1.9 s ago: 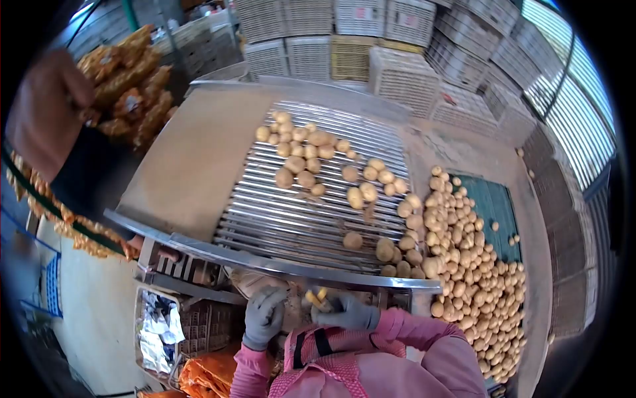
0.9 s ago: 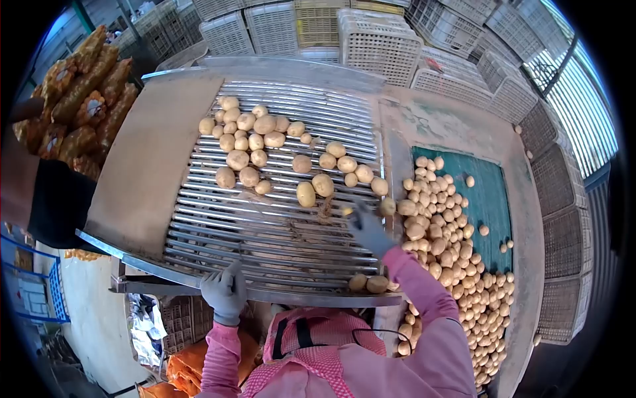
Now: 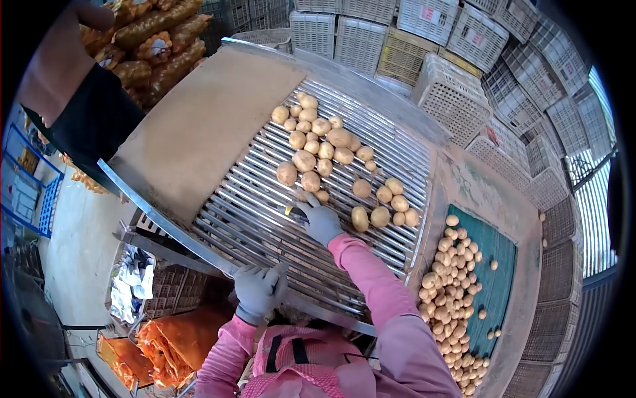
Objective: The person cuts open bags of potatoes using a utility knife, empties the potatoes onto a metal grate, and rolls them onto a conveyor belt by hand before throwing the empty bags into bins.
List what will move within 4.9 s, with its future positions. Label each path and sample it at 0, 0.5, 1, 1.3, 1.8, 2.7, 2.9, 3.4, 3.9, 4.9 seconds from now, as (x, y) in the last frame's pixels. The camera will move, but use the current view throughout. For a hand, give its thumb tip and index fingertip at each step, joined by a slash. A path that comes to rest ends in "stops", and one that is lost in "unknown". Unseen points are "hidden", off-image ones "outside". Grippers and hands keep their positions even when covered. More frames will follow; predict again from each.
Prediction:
yellow and black utility knife: (296, 212) (332, 177) (361, 150) (350, 162) (365, 209) (137, 296) (129, 304) (145, 307) (208, 316) (369, 263)
bunch of dry plant debris: hidden hidden hidden hidden (346, 230) (133, 334) outside hidden hidden hidden
oval yellow potato: (360, 219) (403, 232) hidden hidden hidden hidden hidden hidden hidden hidden
round potato: (380, 217) (435, 218) hidden hidden hidden hidden hidden hidden hidden hidden
left hand: (280, 274)/(284, 268) (276, 273)/(281, 264) (277, 277)/(283, 265) (275, 277)/(281, 264) (280, 280)/(277, 260) (122, 347)/(120, 344) outside (145, 326)/(143, 318) (194, 324)/(198, 319) (242, 197)/(262, 195)
right hand: (305, 219)/(302, 205) (406, 188)/(409, 188) (354, 163)/(356, 162) (345, 174)/(345, 174) (349, 222)/(342, 213) (136, 309)/(138, 297) (130, 319)/(134, 308) (143, 323)/(148, 312) (194, 330)/(195, 315) (358, 281)/(341, 275)

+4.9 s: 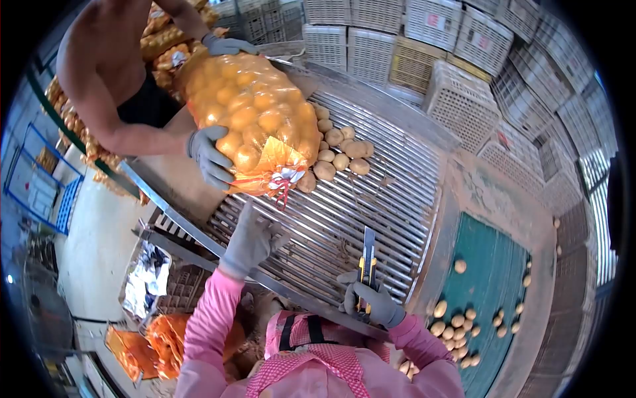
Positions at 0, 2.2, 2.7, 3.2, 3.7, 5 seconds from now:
yellow and black utility knife: (367, 269) (306, 197) (307, 211) (303, 204) (312, 228) (350, 273)
orange mesh potato bag: (250, 117) (257, 135) stops
white paper sheet: hidden (267, 230) (263, 215) (266, 217) (272, 203) (317, 245)
left hand: (248, 202)/(268, 201) (275, 230)/(273, 227) (267, 222)/(269, 223) (271, 217)/(273, 217) (274, 211)/(271, 214) (266, 250)/(262, 241)
right hand: (355, 286)/(340, 279) (301, 200)/(304, 193) (305, 216)/(311, 211) (304, 209)/(310, 206) (295, 212)/(303, 217) (333, 283)/(338, 269)

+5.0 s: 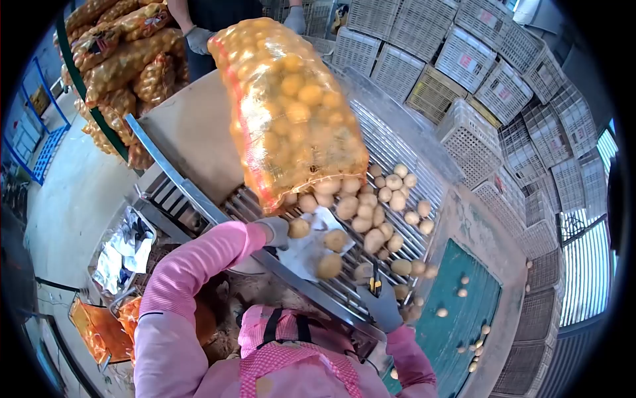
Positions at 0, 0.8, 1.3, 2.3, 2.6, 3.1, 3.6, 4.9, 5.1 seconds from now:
yellow and black utility knife: (375, 282) (155, 251) (139, 249) (178, 285) (171, 286) (181, 263) (303, 286) hidden hidden
white paper sheet: (314, 247) (128, 234) (120, 256) stops
left hand: (286, 248)/(280, 236) (87, 260)/(88, 260) (107, 292)/(96, 294) (179, 317)/(170, 312) (178, 314)/(166, 310) (154, 299)/(152, 296) (233, 244)/(243, 237) (243, 218)/(237, 178) (238, 201)/(220, 160)
right hand: (359, 290)/(363, 276) (152, 268)/(152, 256) (143, 273)/(140, 270) (178, 298)/(179, 302) (170, 296)/(172, 299) (177, 285)/(179, 280) (281, 302)/(282, 291) (269, 223)/(273, 221) (280, 230)/(287, 227)

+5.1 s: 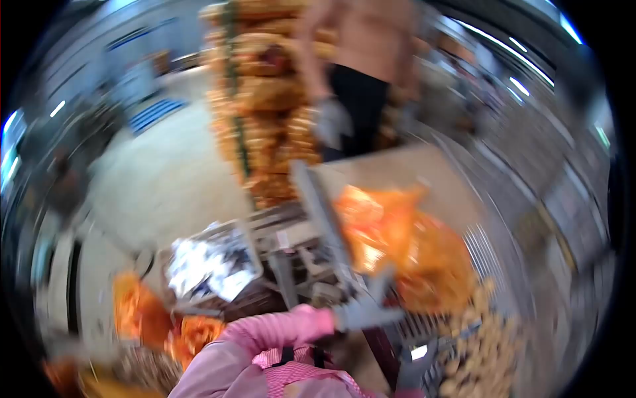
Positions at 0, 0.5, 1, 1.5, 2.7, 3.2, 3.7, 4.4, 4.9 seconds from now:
yellow and black utility knife: hidden outside hidden hidden (407, 308) (402, 346) outside outside outside
orange mesh potato bag: (407, 249) (407, 255) (422, 283) (422, 297) (223, 348) (228, 355) stops
left hand: (394, 310)/(393, 268) (389, 257)/(404, 234) (429, 309)/(431, 302) (403, 369)/(393, 349) (216, 360)/(212, 357) (226, 366)/(226, 368) (337, 334)/(343, 333) (472, 304)/(474, 290) (456, 343)/(475, 319)
right hand: (416, 344)/(421, 342) outside/(436, 393) (438, 327)/(454, 312) (374, 373)/(376, 353) (389, 312)/(394, 298) (381, 345)/(390, 335) outside outside outside

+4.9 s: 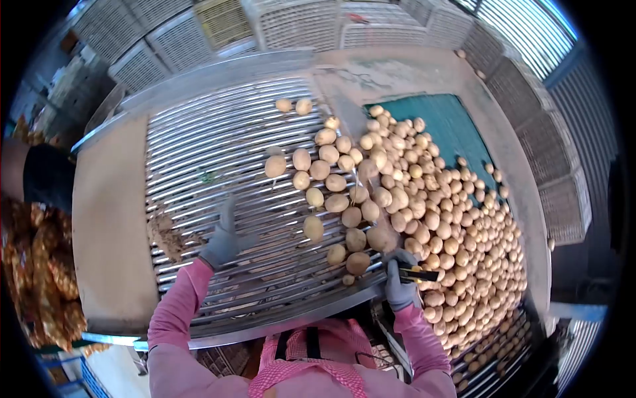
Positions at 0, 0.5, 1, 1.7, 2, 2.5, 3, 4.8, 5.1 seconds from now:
yellow and black utility knife: (415, 275) (408, 258) (430, 258) (421, 291) (371, 278) (234, 278) (256, 280) (256, 160) (268, 139)
orange mesh potato bag: hidden hidden hidden hidden hidden (34, 301) (34, 301) (152, 231) (165, 227)
left hand: (260, 239)/(237, 197) (381, 238)/(381, 212) (353, 214)/(359, 195) (344, 206)/(343, 202) (304, 306)/(307, 301) (214, 354)/(210, 345) (213, 341)/(214, 334) (216, 161)/(221, 160) (245, 181)/(247, 183)
right hand: (390, 263)/(393, 252) (386, 251)/(389, 238) (406, 258)/(407, 248) (405, 292)/(406, 281) (345, 284)/(344, 274) (227, 293)/(221, 285) (241, 291)/(236, 280) (256, 169)/(254, 171) (266, 154)/(261, 152)

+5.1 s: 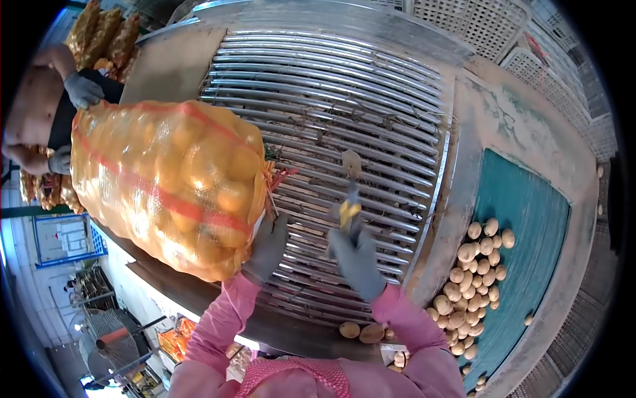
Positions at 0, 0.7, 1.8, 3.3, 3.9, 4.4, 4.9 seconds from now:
yellow and black utility knife: (350, 211) (314, 193) (303, 178) hidden (295, 206) (449, 274) (293, 281)
orange mesh potato bag: (174, 187) (183, 176) (186, 180) (192, 179) (183, 172) (171, 180) (154, 191)
white paper sheet: hidden hidden hidden hidden (283, 215) (408, 263) (279, 275)
left hand: (283, 224)/(286, 225) (295, 195)/(309, 191) (304, 217)/(295, 217) (311, 251)/(301, 249) (276, 292)/(272, 289) (270, 306)/(266, 299) (262, 328)/(259, 321)
right hand: (324, 240)/(326, 220) (299, 207)/(297, 201) (315, 180)/(320, 174) (329, 221)/(328, 217) (304, 220)/(297, 186) (433, 289)/(443, 276) (309, 297)/(309, 283)

